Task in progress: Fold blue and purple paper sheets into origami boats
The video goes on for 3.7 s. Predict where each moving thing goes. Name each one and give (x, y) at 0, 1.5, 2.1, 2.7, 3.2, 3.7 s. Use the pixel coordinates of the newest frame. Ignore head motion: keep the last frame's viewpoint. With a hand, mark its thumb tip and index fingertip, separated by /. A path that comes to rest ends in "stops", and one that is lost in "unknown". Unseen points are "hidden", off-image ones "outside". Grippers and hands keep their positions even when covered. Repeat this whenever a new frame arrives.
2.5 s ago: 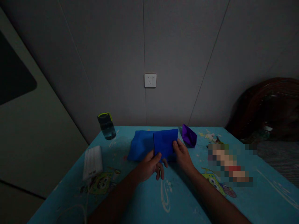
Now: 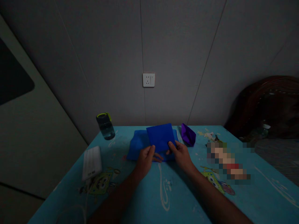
dark blue origami paper boat: (161, 139) (161, 142) (160, 148) (162, 148) (165, 148) (163, 152)
left hand: (155, 145)/(159, 150) (154, 147)/(154, 142) (150, 144)/(148, 151) (153, 143)/(153, 139) (156, 147)/(154, 149) (156, 146)/(154, 148)
right hand: (169, 142)/(167, 149) (171, 145)/(169, 145) (172, 145)/(170, 145) (173, 142)/(170, 141) (173, 140)/(171, 134) (173, 141)/(172, 151)

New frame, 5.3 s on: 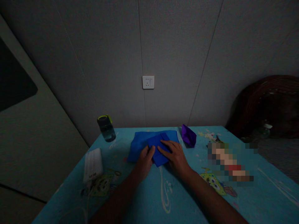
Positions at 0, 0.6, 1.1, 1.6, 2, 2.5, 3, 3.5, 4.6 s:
dark blue origami paper boat: (159, 149) (158, 144) (161, 146) (160, 147) (159, 145) (157, 150) (161, 158) (164, 166) (162, 150)
left hand: (153, 146)/(157, 144) (152, 144)/(153, 139) (152, 146)/(154, 143) (158, 150)/(158, 154) (156, 151)/(157, 153) (151, 145)/(153, 149) (157, 149)/(156, 155) (162, 154)/(160, 160) (163, 158)/(161, 146)
right hand: (168, 153)/(157, 146) (166, 144)/(163, 148) (167, 145)/(168, 146) (165, 151)/(163, 143) (158, 159)/(159, 142) (166, 147)/(166, 154) (159, 156)/(167, 168) (171, 145)/(175, 160) (164, 152)/(163, 140)

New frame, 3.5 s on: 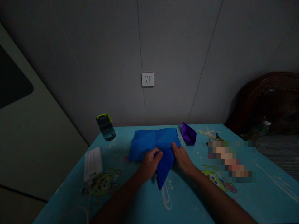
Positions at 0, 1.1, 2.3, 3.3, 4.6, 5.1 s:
dark blue origami paper boat: (165, 164) (163, 148) (159, 145) (163, 145) (164, 158) (164, 154)
left hand: (163, 152)/(161, 158) (164, 156)/(162, 144) (151, 143)/(155, 142) (164, 153)/(162, 140) (160, 153)/(162, 152) (155, 149)/(155, 147)
right hand: (172, 143)/(176, 158) (165, 150)/(163, 138) (169, 151)/(161, 140) (165, 147)/(167, 137) (164, 149)/(165, 152) (172, 142)/(171, 144)

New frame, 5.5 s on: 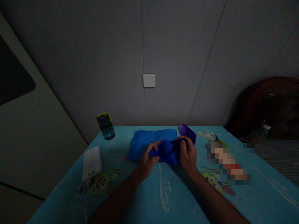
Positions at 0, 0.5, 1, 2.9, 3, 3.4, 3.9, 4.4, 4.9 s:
dark blue origami paper boat: (168, 152) (167, 162) (164, 166) (149, 146) (149, 146) (149, 148) (162, 161) (168, 159) (168, 145)
left hand: (158, 158)/(156, 152) (165, 164)/(167, 153) (167, 160)/(167, 156) unknown
right hand: (182, 140)/(179, 138) (176, 143)/(172, 141) (172, 145)/(168, 140) (158, 152)/(156, 163) (158, 153)/(157, 164) (153, 161)/(154, 175) (170, 146)/(173, 160) (174, 139)/(169, 143) (168, 143)/(166, 153)

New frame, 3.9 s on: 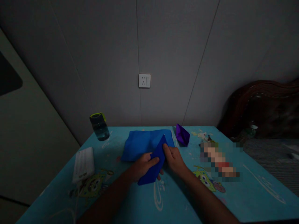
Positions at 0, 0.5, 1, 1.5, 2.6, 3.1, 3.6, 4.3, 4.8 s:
dark blue origami paper boat: (156, 161) (162, 159) (163, 145) (164, 144) (153, 146) (154, 145) (157, 149) (152, 148) (162, 149)
left hand: (160, 158)/(161, 161) (165, 168)/(162, 171) (162, 158)/(160, 165) (161, 155)/(158, 163) unknown
right hand: (164, 145)/(166, 159) (168, 139)/(163, 143) (162, 143)/(161, 153) (166, 140)/(164, 150) (156, 149)/(152, 163) (158, 147)/(157, 144) unknown

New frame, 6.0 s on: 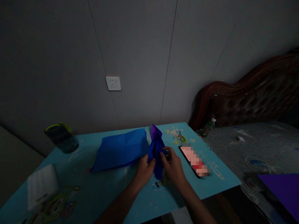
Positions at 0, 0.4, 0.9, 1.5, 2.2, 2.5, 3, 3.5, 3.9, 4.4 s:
dark blue origami paper boat: (157, 155) (157, 157) (152, 152) (148, 151) (169, 134) stops
left hand: (156, 158)/(158, 155) (154, 160)/(157, 157) (150, 158)/(152, 159) (147, 157)/(150, 157) (140, 155)/(143, 150) (127, 158)/(130, 156) (128, 159)/(131, 158) stops
right hand: (161, 153)/(161, 150) (160, 151)/(157, 147) (151, 155)/(154, 155) (154, 157)/(154, 152) (172, 148)/(171, 146) (172, 141)/(172, 141) (171, 145)/(173, 139) (158, 148)/(158, 143) (158, 145)/(159, 143) (159, 145)/(160, 145)

